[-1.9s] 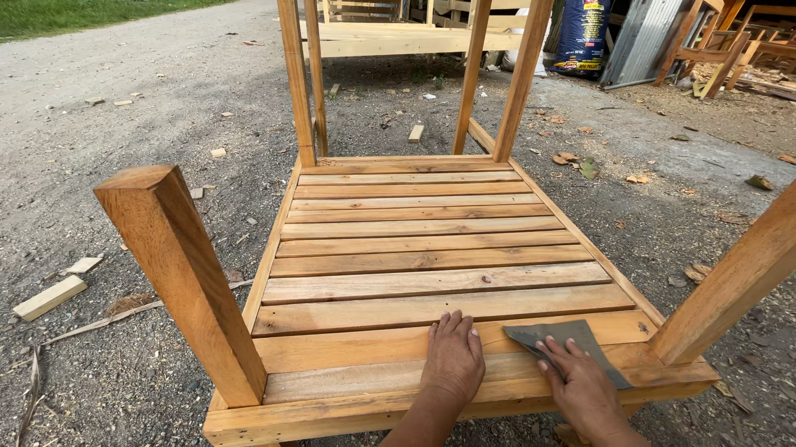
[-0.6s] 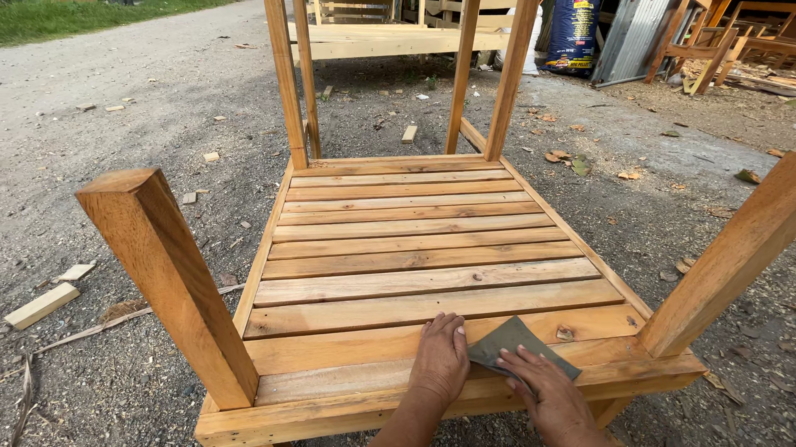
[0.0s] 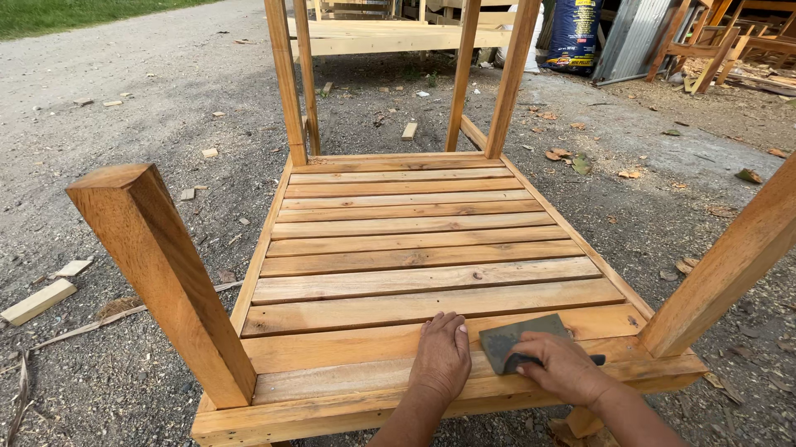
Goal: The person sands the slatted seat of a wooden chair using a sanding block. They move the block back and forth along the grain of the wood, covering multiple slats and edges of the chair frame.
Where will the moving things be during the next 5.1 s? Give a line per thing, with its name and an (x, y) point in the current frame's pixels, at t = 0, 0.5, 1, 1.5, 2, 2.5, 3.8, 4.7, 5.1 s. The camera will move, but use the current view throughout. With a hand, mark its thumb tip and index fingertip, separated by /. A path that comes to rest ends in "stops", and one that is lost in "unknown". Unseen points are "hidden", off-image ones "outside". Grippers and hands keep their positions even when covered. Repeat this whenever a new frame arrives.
dark grey sandpaper sheet: (527, 343) (557, 340) (546, 343) (589, 338) (517, 336) (594, 284) (563, 353) (557, 348) (527, 359)
left hand: (461, 324)/(461, 322) (461, 323)/(461, 320) (458, 320)/(459, 320) (457, 319)/(460, 319) (481, 335)/(466, 282) (590, 303)/(575, 250) (606, 381)/(610, 362) (599, 377)/(605, 365) (559, 397)/(569, 366)
right hand: (517, 369)/(512, 362) (546, 368)/(542, 363) (533, 370)/(529, 365) (582, 363)/(578, 356) (520, 348)/(516, 345) (617, 298)/(623, 283) (653, 273)/(630, 265) (643, 272)/(614, 269) (639, 272)/(611, 269)

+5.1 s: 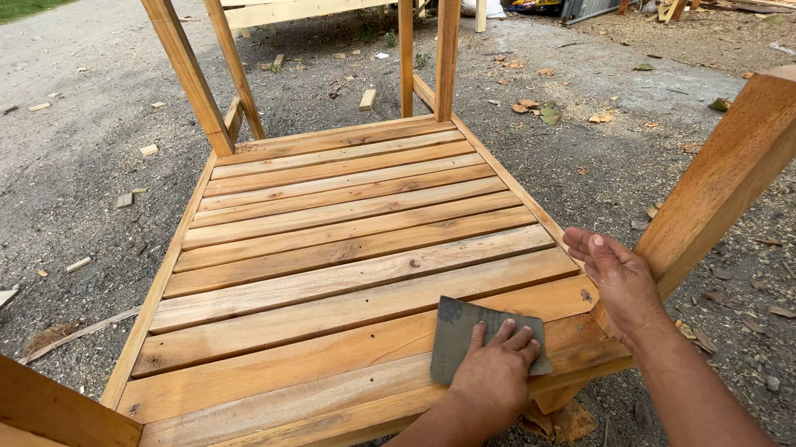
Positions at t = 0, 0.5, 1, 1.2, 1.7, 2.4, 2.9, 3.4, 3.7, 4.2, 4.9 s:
dark grey sandpaper sheet: (488, 340) (486, 337) (503, 328) (478, 341) (487, 341) (514, 338) (518, 354) (494, 352) (530, 320) (524, 323) (535, 314)
left hand: (521, 379)/(532, 343) (516, 372)/(534, 342) (533, 362)/(553, 335) (510, 376)/(524, 345) (522, 384)/(537, 358) (550, 377)/(566, 351) (564, 393)/(574, 359) (531, 390)/(544, 354) (576, 344)/(582, 321) (569, 351)/(575, 329) (586, 345)/(595, 329)
right hand: (597, 233)/(569, 232) (619, 233)/(565, 234) (614, 229)/(561, 238) (610, 232)/(560, 237) (608, 231)/(557, 242) (607, 230)/(556, 242) (606, 233)/(555, 245) stops

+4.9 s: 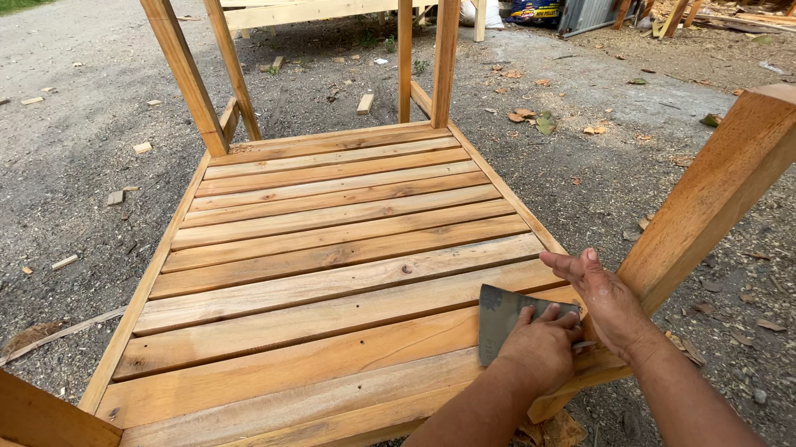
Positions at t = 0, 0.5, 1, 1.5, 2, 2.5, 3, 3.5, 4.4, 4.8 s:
dark grey sandpaper sheet: (526, 324) (525, 325) (509, 333) (498, 335) (494, 338) (471, 345) (492, 340) (524, 334) (513, 312) (521, 312)
left hand: (577, 357)/(586, 341) (580, 358)/(586, 346) (561, 365)/(568, 354) (549, 372)/(558, 359) (545, 379)/(553, 364) (505, 391)/(525, 361) (540, 377)/(552, 359) (575, 369)/(587, 347) (550, 338)/(560, 317) (564, 350)/(574, 328)
right hand: (594, 247)/(545, 255) (593, 246)/(543, 255) (593, 247)/(543, 256) (592, 246)/(542, 255) (590, 247)/(542, 256) (587, 248)/(540, 259) (582, 248)/(538, 260) (587, 246)/(548, 253) (625, 240)/(573, 227) (625, 238)/(589, 219)

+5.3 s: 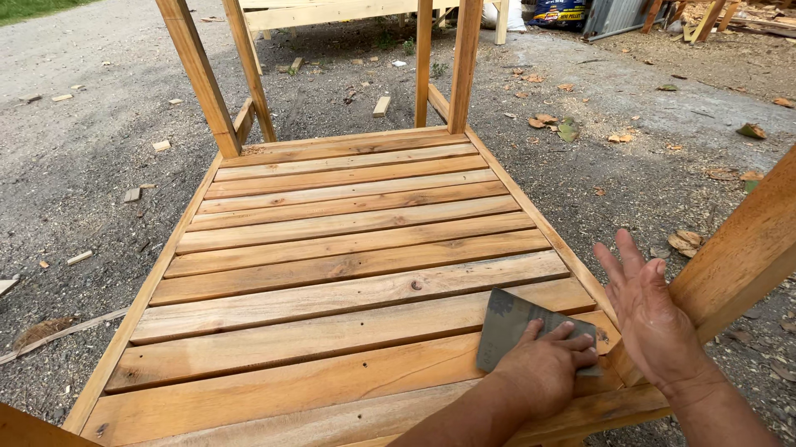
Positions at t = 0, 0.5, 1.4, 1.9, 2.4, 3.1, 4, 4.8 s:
dark grey sandpaper sheet: (535, 335) (530, 335) (506, 321) (489, 324) (482, 337) (487, 323) (479, 354) (522, 335)
left hand: (575, 375)/(598, 352) (565, 377)/(590, 354) (549, 347)/(561, 323) (530, 350)/(543, 325) (522, 364)/(535, 347) (530, 342)/(541, 323) (518, 388)/(533, 366) (568, 367)/(580, 346)
right hand: (664, 262)/(617, 236) (663, 260)/(617, 235) (613, 297)/(590, 278) (604, 299)/(586, 285) (604, 297)/(582, 288) (599, 295)/(573, 291) (600, 295)/(570, 292) (635, 299)/(582, 279)

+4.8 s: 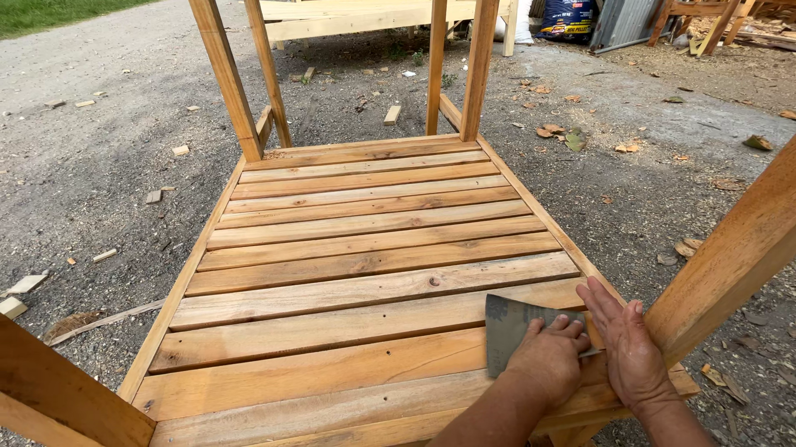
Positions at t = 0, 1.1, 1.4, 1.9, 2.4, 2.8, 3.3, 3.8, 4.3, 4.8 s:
dark grey sandpaper sheet: (532, 333) (542, 348) (538, 353) (533, 360) (499, 364) (514, 352) (510, 327) (487, 323) (463, 317) (447, 318)
left hand: (577, 364)/(588, 344) (595, 391)/(604, 369) (591, 395)/(601, 380) (585, 406)/(596, 384) (547, 409)/(561, 389) (550, 390)/(567, 368) (548, 354)/(559, 330) (531, 341)/(537, 320) (502, 330)/(508, 308) (484, 329)/(491, 306)
right hand: (642, 297)/(591, 280) (641, 295)/(584, 282) (650, 286)/(590, 267) (673, 268)/(608, 253) (664, 269)/(606, 255) (639, 278)/(598, 265) (609, 293)/(582, 284) (607, 294)/(573, 293) (602, 293)/(571, 296) (599, 294)/(570, 297)

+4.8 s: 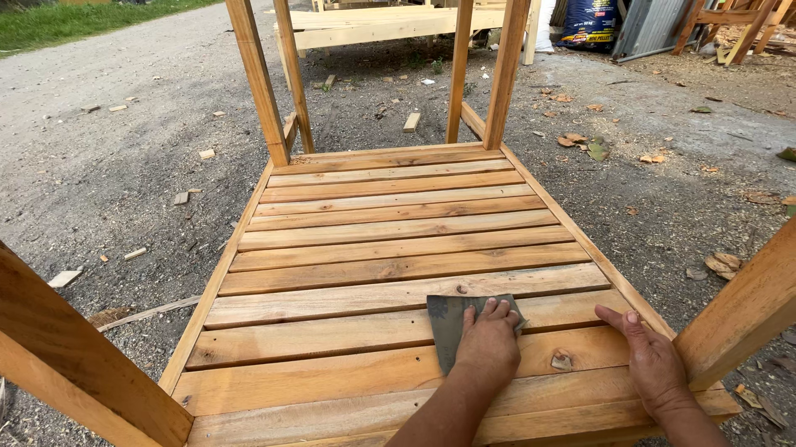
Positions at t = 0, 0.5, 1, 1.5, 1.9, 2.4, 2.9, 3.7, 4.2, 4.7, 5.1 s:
dark grey sandpaper sheet: (471, 327) (471, 334) (496, 340) (531, 335) (543, 315) (556, 298) (578, 312) (563, 287) (573, 273) (579, 270) (591, 274)
left hand: (510, 339)/(516, 317) (502, 353)/(513, 325) (532, 364)/(541, 334) (568, 361)/(578, 333) (587, 331)/(596, 311) (608, 320)/(615, 302) (627, 345)/(633, 319) (611, 297)/(599, 271) (617, 308)/(624, 294) (620, 320)/(623, 314) (628, 328)/(631, 327)
right hand: (631, 308)/(599, 310) (626, 309)/(595, 313) (641, 310)/(616, 297) (655, 314)/(664, 294) (644, 326)/(613, 322) (645, 344)/(623, 348) (642, 353)/(617, 375) (604, 340)/(596, 374) (602, 339)/(587, 364) stops

